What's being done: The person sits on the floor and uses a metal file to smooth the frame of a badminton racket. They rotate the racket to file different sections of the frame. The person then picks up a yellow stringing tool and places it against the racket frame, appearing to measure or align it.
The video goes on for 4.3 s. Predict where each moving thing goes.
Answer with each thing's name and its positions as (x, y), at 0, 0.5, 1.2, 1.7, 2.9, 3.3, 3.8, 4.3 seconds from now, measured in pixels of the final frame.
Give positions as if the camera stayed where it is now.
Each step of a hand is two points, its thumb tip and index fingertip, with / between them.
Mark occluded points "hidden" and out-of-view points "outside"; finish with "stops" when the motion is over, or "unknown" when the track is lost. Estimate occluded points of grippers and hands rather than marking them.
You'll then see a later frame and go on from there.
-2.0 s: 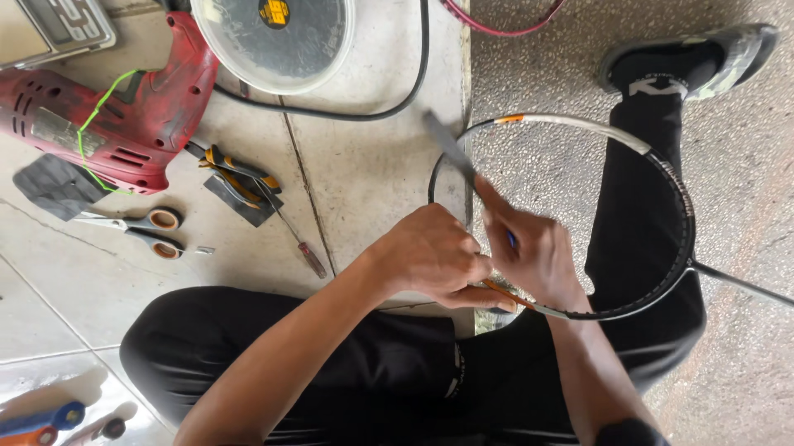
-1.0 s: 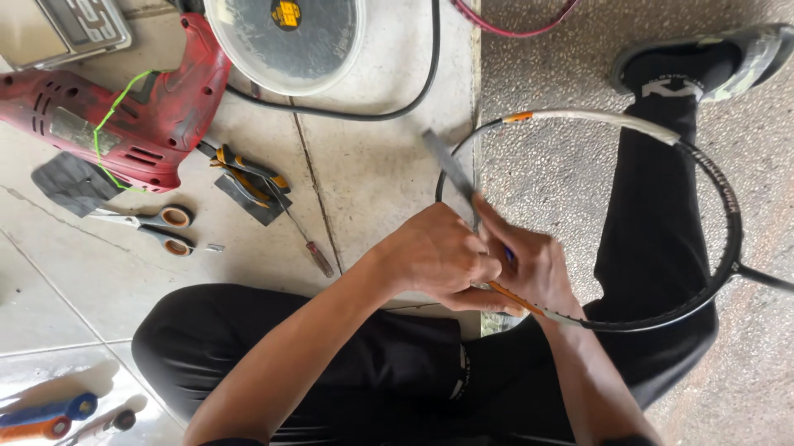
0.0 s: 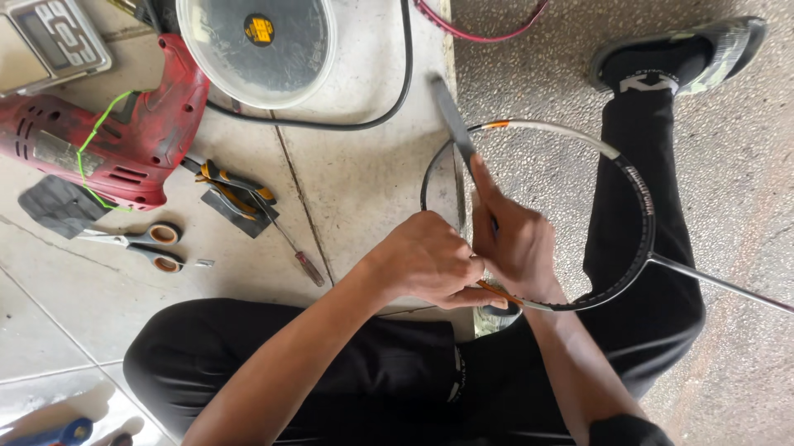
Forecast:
black, white and orange badminton racket: (540, 216) (556, 218) (600, 175) (599, 121) (605, 134) (612, 143) (612, 180) (600, 190)
metal file with blue handle: (468, 151) (468, 192) (464, 186) (468, 157) (471, 171) (473, 184) (473, 180) (474, 205)
left hand: (495, 298)/(446, 281) (498, 306)/(446, 280) (492, 269)/(422, 259) (453, 206)/(413, 231) (470, 217)/(415, 237) (484, 231)/(420, 243) (515, 279)/(441, 265) (512, 277)/(443, 266)
right hand: (483, 197)/(473, 159) (481, 233)/(472, 198) (477, 229)/(468, 188) (491, 199)/(476, 165) (492, 218)/(476, 177) (487, 227)/(476, 191) (484, 223)/(482, 177) (476, 248)/(478, 204)

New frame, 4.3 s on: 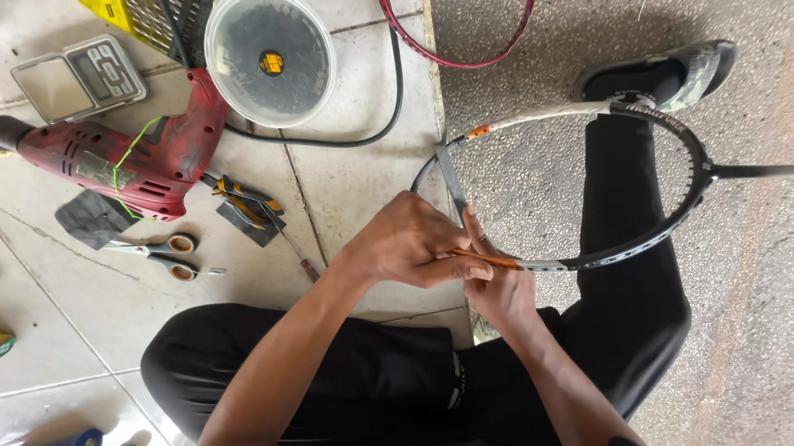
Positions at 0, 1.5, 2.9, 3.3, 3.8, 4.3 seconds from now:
black, white and orange badminton racket: (562, 186) (471, 85) (419, 92) (419, 91) (429, 97) (487, 88)
metal file with blue handle: (464, 211) (432, 213) (457, 182) (462, 190) (459, 168) (456, 197)
left hand: (490, 264)/(431, 259) (348, 160)/(358, 198) (318, 119)/(335, 167) (315, 114)/(335, 164) (336, 121)/(344, 168) (374, 161)/(378, 205)
right hand: (468, 251)/(466, 209) (447, 250)/(434, 215) (474, 217)/(468, 188) (478, 220)/(472, 195) (475, 198)/(470, 172) (473, 234)/(461, 202)

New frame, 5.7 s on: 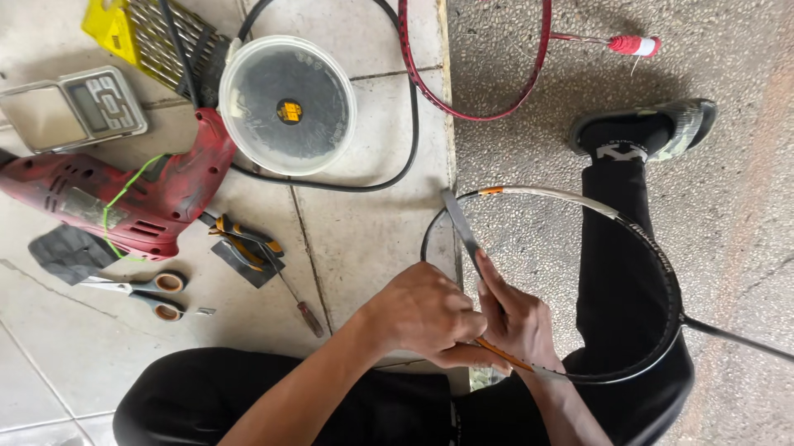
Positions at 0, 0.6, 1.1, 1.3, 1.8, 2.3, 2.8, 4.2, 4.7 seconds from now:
black, white and orange badminton racket: (555, 284) (555, 286) (557, 366) outside outside outside outside outside outside
metal file with blue handle: (473, 248) (478, 260) (768, 436) (708, 261) hidden hidden hidden outside outside
left hand: (496, 373)/(447, 333) (503, 358)/(458, 333) outside/(458, 402) outside outside outside outside outside outside
right hand: (482, 288)/(482, 253) (492, 308)/(493, 266) (656, 442)/outside (617, 337)/(652, 355) outside unknown

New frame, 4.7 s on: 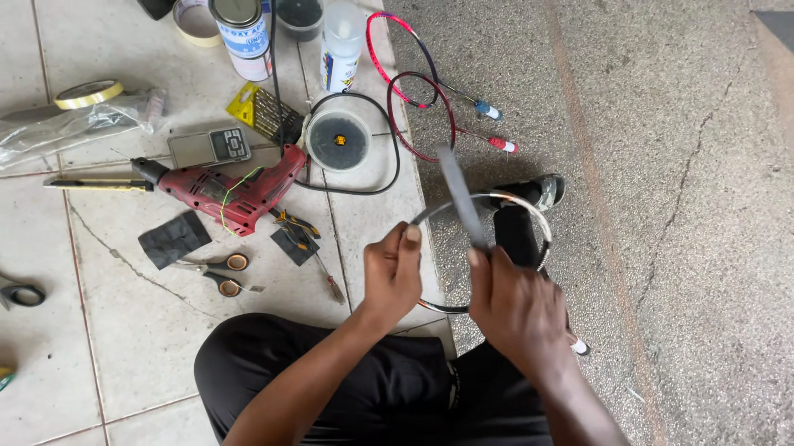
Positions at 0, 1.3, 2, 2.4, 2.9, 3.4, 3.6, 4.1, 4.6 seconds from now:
black, white and orange badminton racket: (479, 253) (483, 263) (476, 258) (476, 259) (476, 257) (495, 278) (480, 259) (455, 270) (400, 195)
metal file with blue handle: (473, 229) (476, 261) (450, 198) (481, 267) (495, 264) (551, 235) (610, 280) (620, 258) (541, 272)
left hand: (416, 234)/(410, 263) (427, 242)/(417, 270) (422, 235)/(414, 266) (421, 235)/(411, 265) (420, 234)/(416, 264) (440, 268)/(420, 297) (410, 272)/(394, 297) (467, 317)/(397, 314) (371, 201)/(347, 239)
right hand: (472, 258)/(487, 277) (472, 288)/(496, 304) (450, 233)/(470, 246) (473, 290)/(492, 301) (492, 293)/(507, 314) (527, 277)/(524, 304) (546, 305)/(538, 309) (523, 286)/(524, 297) (499, 295)/(491, 311)

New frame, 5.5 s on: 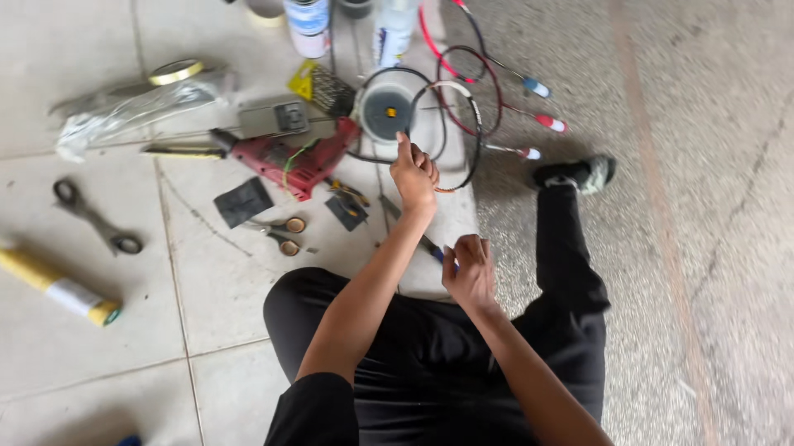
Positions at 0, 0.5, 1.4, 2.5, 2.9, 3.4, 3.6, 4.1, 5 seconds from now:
black, white and orange badminton racket: (449, 138) (470, 146) (465, 186) (189, 134) (118, 151) (121, 146) (109, 163) (132, 181) (132, 181)
yellow, black and white badminton racket: (43, 278) (43, 278) (43, 278) (43, 278) (43, 278) (26, 257) (56, 237) (104, 200) (417, 189)
left hand: (399, 132)/(416, 167) (433, 141)/(455, 151) (450, 181)/(440, 163) (81, 257)/(156, 256) (109, 231)/(133, 218) (134, 287)/(124, 283) (180, 250)/(159, 242) (349, 284)/(349, 246) (305, 199)/(332, 209)
right hand: (447, 246)/(454, 261) (518, 263)/(523, 235) (516, 144)/(527, 125) (374, 204)/(378, 191) (309, 208)/(312, 199) (302, 226)/(296, 216) (265, 234)/(255, 228) (265, 237)/(257, 209) (540, 223)/(534, 198)

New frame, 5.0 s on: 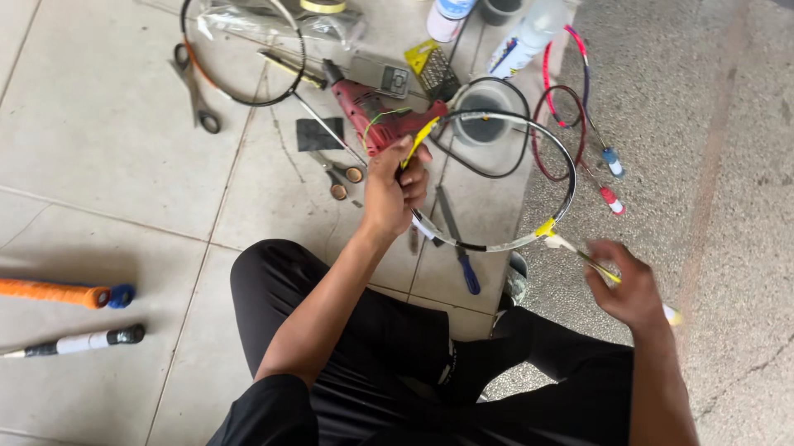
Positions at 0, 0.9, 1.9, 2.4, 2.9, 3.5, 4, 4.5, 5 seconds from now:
yellow, black and white badminton racket: (496, 183) (504, 184) (511, 178) (512, 178) (513, 178) (539, 199) (539, 202) (531, 186) (516, 186)
left hand: (407, 139)/(424, 159) (435, 140)/(447, 161) (439, 151)/(448, 137) (440, 150)/(448, 137) (442, 153)/(451, 139) (480, 198)/(498, 183) (486, 199)/(502, 186) (465, 167)/(476, 151) (454, 160)/(460, 145)
right hand: (587, 269)/(591, 244) (568, 156)/(570, 146) (577, 154)/(580, 143) (577, 153)/(579, 145) (579, 156)/(580, 146) (625, 181)/(584, 201) (624, 184)/(591, 211) (613, 170)/(586, 173) (581, 159)/(566, 176)

